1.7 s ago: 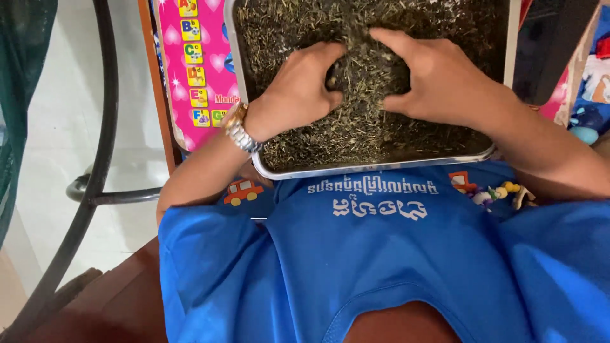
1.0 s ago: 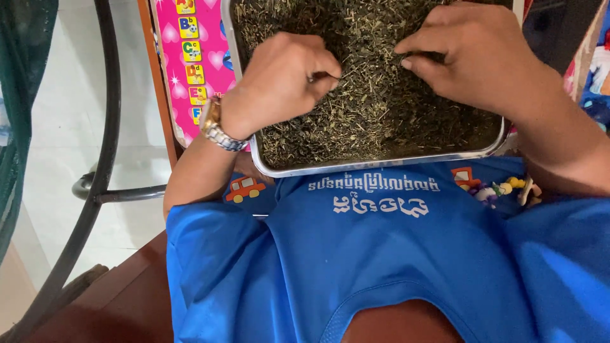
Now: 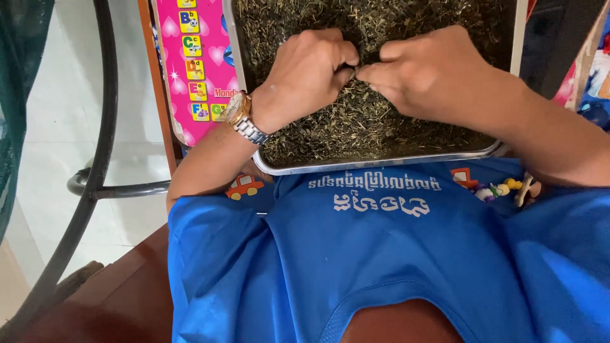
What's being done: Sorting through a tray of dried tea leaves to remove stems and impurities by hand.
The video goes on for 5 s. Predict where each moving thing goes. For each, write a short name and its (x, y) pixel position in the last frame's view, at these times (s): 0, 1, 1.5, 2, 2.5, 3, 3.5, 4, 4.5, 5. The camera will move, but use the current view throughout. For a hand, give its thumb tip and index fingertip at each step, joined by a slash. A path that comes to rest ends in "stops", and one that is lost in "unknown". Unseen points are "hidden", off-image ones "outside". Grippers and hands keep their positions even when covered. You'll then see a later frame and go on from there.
left hand: (341, 69)/(351, 63) (333, 18)/(336, 29) outside outside (293, 14)/(308, 17) (296, 15)/(299, 26) (326, 21)/(333, 23) outside (346, 42)/(352, 30) (351, 44)/(357, 38)
right hand: (388, 69)/(373, 81) (405, 6)/outside (411, 12)/(410, 24) (420, 1)/(422, 10) unknown

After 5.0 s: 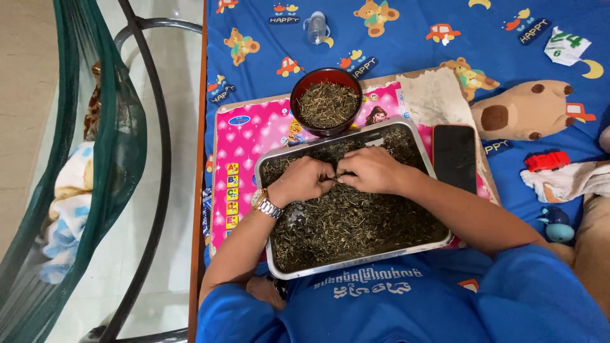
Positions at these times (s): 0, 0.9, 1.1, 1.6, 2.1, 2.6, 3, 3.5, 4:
left hand: (331, 184)/(335, 181) (331, 180)/(334, 171) (331, 180)/(333, 170) (330, 183)/(331, 177) (328, 176)/(327, 175) (325, 182)/(327, 176) (323, 179)/(322, 175) (326, 188)/(326, 184) (326, 183)/(328, 174)

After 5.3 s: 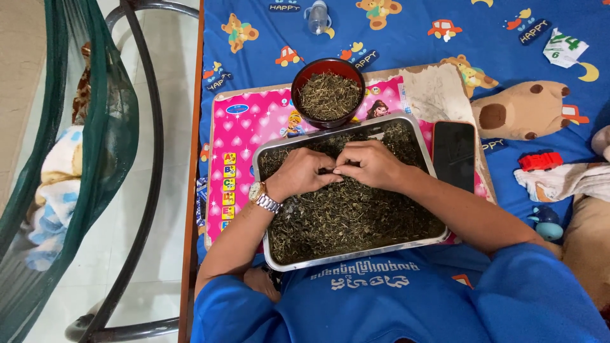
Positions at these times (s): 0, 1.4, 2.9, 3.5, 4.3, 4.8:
left hand: (338, 181)/(337, 172) (333, 164)/(336, 161) (322, 172)/(315, 176) (326, 98)/(329, 94) (326, 179)/(327, 177) (326, 169)/(321, 173)
right hand: (337, 168)/(335, 167) (346, 146)/(343, 145) (337, 178)/(341, 172) (342, 177)/(341, 178) (342, 169)/(350, 168) (340, 169)/(349, 169)

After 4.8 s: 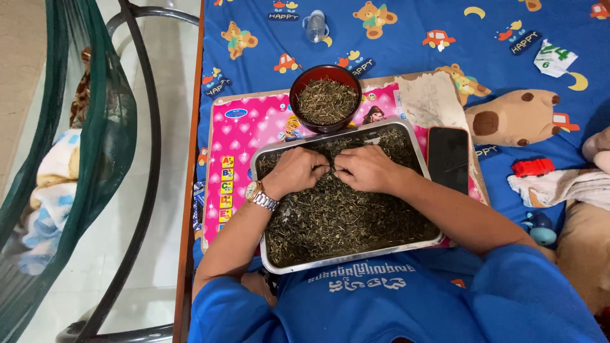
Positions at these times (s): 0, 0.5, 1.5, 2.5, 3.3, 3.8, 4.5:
left hand: (325, 172)/(320, 176) (327, 188)/(328, 183) (329, 169)/(328, 172) (319, 175)/(320, 177) (308, 165)/(311, 171) (307, 166)/(309, 171) (321, 164)/(316, 164)
right hand: (339, 172)/(348, 172) (341, 174)/(345, 174) (337, 168)/(342, 167) (338, 165)/(338, 165) (342, 156)/(340, 153) (341, 159)/(339, 156) (342, 170)/(345, 166)

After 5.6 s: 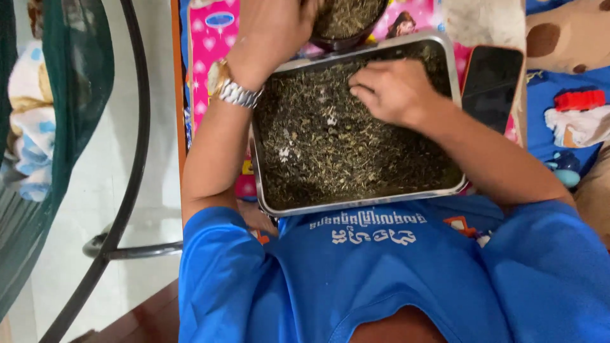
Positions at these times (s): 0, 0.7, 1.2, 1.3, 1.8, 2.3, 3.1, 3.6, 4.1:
left hand: outside/(309, 6) (320, 135)/(340, 90) (314, 106)/(322, 108) (323, 101)/(331, 104) (331, 98)/(328, 104) (319, 102)/(326, 109) (329, 88)/(327, 91) (326, 69)/(327, 76) (312, 78)/(322, 90)
right hand: (351, 87)/(347, 85) (360, 146)/(341, 86) (369, 100)/(364, 92) (365, 92)/(360, 87) (366, 87)/(364, 86) (363, 89)/(358, 83) (364, 88)/(366, 92) unknown

